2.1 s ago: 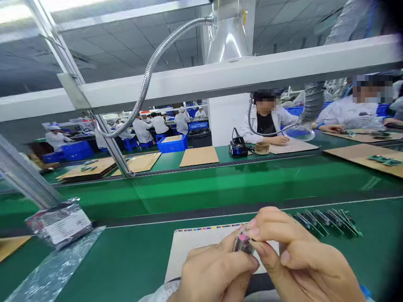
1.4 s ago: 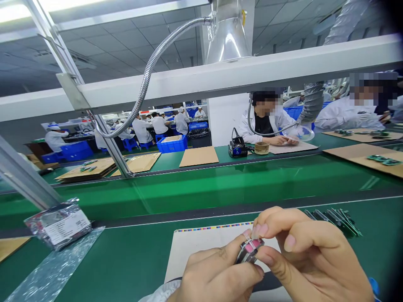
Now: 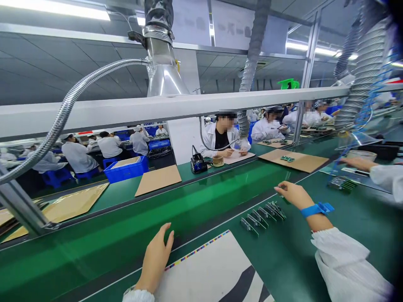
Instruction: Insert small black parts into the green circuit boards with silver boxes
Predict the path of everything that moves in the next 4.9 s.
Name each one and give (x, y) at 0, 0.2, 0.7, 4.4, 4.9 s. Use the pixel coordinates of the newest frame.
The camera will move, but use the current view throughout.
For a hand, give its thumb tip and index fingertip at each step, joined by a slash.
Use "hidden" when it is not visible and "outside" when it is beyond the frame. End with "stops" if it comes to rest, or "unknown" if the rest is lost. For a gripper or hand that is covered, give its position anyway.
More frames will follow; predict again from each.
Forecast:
green circuit board with silver box: (278, 191) (279, 205) (277, 207) hidden hidden
left hand: (172, 231)/(171, 224) (170, 234)/(169, 229) (171, 235)/(172, 234) unknown
right hand: (275, 187)/(277, 188) (278, 198)/(280, 197) (272, 199)/(273, 197) (246, 208)/(247, 201) (246, 207)/(245, 202)

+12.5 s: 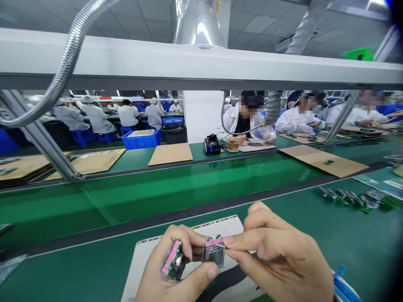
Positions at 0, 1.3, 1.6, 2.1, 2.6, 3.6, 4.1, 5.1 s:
green circuit board with silver box: hidden (178, 268) (178, 267) (178, 274) (183, 287) (124, 200) (129, 201) (141, 203)
green circuit board with silver box: hidden (207, 263) (204, 262) (200, 264) hidden hidden hidden (271, 216)
green circuit board with silver box: (4, 229) (4, 229) (4, 229) (4, 229) (4, 229) (4, 229) (93, 217) hidden
right hand: (234, 240)/(258, 269) (232, 243)/(261, 273) (225, 244)/(254, 274) (228, 260)/(236, 243) (224, 255)/(235, 245) unknown

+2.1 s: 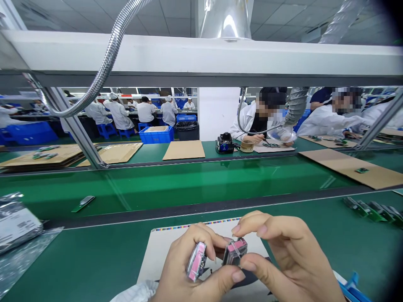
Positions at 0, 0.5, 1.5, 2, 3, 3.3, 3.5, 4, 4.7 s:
green circuit board with silver box: (196, 262) (201, 274) (143, 188) (147, 190) (157, 192) (174, 197) (185, 212) (185, 227) (190, 269)
green circuit board with silver box: (235, 253) (236, 254) hidden hidden (290, 217) stops
green circuit board with silver box: (84, 203) (84, 203) (84, 203) (120, 200) (155, 206) hidden (210, 228) (214, 238) (227, 255)
small black part: hidden hidden (216, 274) (216, 274) hidden hidden hidden (233, 219) (234, 244)
left hand: (234, 265)/(213, 266) (233, 268)/(215, 276) (151, 186)/(149, 184) (132, 196)/(129, 194) (168, 188)/(169, 187) (195, 195)/(182, 194) (210, 216)/(193, 211) (214, 226)/(196, 232) (234, 276)/(205, 277)

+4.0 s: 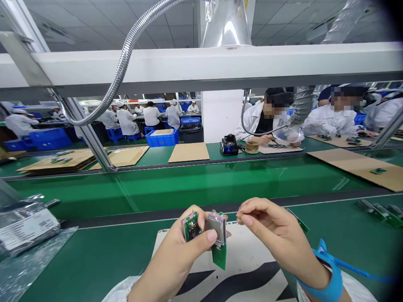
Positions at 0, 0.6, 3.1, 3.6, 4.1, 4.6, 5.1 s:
green circuit board with silver box: (191, 227) (196, 267) hidden hidden hidden (190, 215) (198, 216)
green circuit board with silver box: (217, 237) (229, 255) (252, 227) (284, 198) (281, 209) (278, 221) (278, 221)
small black part: (238, 221) (239, 245) hidden hidden hidden hidden hidden
small black part: (218, 279) (218, 279) (218, 279) (218, 279) (218, 279) (218, 279) (226, 265)
left hand: (218, 227)/(201, 233) (238, 276)/(210, 275) unknown
right hand: (244, 217)/(241, 216) (249, 237)/(256, 250) (228, 239)/(224, 225) (263, 202)/(264, 199) (280, 209)/(283, 203) (218, 286)/(218, 274) (228, 264)/(220, 275)

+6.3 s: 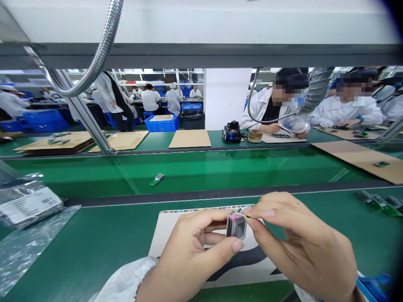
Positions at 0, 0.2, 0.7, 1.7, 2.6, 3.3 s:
left hand: (245, 240)/(247, 213) (244, 242)/(248, 218) (244, 247)/(248, 225) (242, 248)/(241, 225) (241, 246)/(248, 224) (241, 243)/(240, 212)
right hand: (256, 217)/(251, 227) (254, 219)/(255, 235) (261, 224)/(262, 247) (258, 227)/(256, 251) (250, 227)/(256, 215) (244, 227)/(242, 213)

